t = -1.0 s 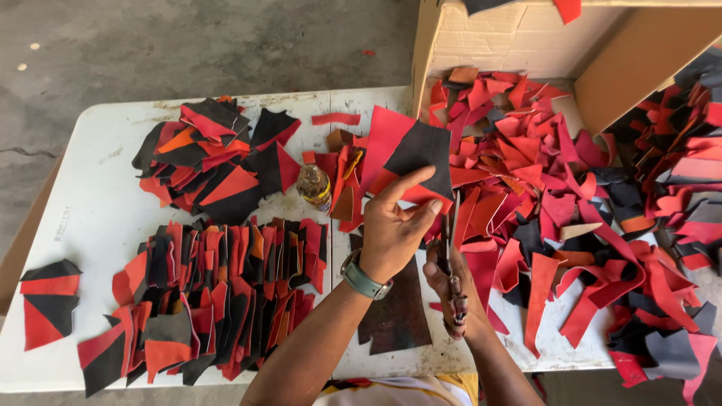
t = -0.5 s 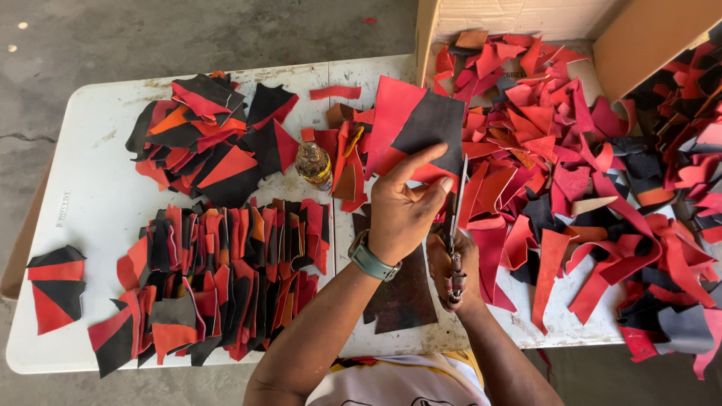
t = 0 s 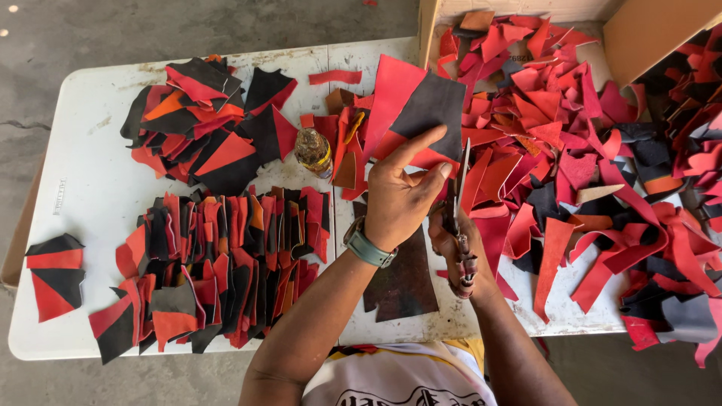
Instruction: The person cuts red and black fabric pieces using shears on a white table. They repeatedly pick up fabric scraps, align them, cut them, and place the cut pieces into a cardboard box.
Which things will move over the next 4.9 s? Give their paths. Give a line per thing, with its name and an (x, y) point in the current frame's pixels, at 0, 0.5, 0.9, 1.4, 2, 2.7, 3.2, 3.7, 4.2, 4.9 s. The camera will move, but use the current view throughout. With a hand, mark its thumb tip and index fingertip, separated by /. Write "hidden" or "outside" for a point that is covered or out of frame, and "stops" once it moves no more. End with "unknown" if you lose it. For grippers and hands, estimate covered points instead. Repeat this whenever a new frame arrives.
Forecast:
metal shears with wrapped handles: (459, 226) (455, 228) (448, 219) (467, 212) (489, 204) (579, 216) (588, 215) (579, 219) stops
red and black patchwork piece: (417, 111) (418, 117) (413, 120) (428, 148) (428, 153) (393, 193) (386, 248) (388, 253) stops
left hand: (445, 165)/(440, 127) (445, 169)/(441, 133) (440, 169)/(434, 134) (454, 201)/(451, 168) (450, 203)/(449, 170) (413, 232)/(411, 203) (368, 246)/(367, 221) (384, 223)/(400, 198) (382, 226)/(392, 197) (384, 225)/(387, 202)
right hand: (438, 238)/(440, 232) (433, 226)/(436, 242) (425, 227)/(427, 241) (439, 219)/(437, 220) (456, 209)/(456, 222) (551, 226)/(570, 226) (594, 249)/(603, 241) (411, 295)/(420, 271) (422, 280)/(431, 268) (430, 282)/(436, 272)

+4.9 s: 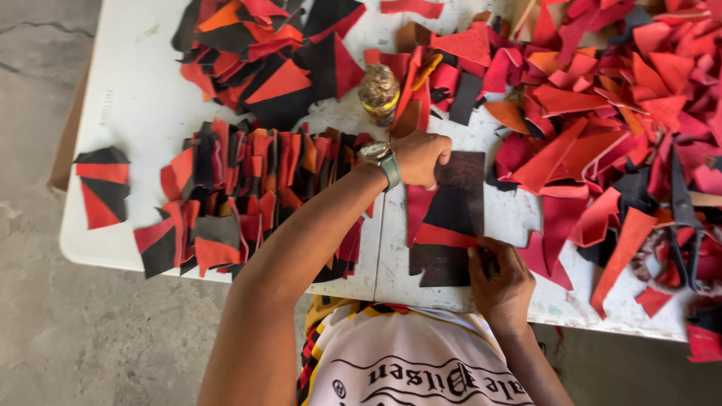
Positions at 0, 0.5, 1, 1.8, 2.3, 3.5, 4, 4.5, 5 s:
long red triangular scrap: (546, 158) (546, 158) (546, 158) (522, 209) (474, 225) (481, 219) stops
left hand: (431, 186)/(439, 161) (507, 331)/(502, 325) unknown
right hand: (474, 252)/(484, 244) (495, 302)/(501, 297) (519, 279)/(526, 274) (535, 203)/(541, 198) (477, 218)/(491, 208) (482, 275)/(487, 251) (484, 280)/(481, 255) (482, 301)/(480, 274) (500, 298)/(502, 284)

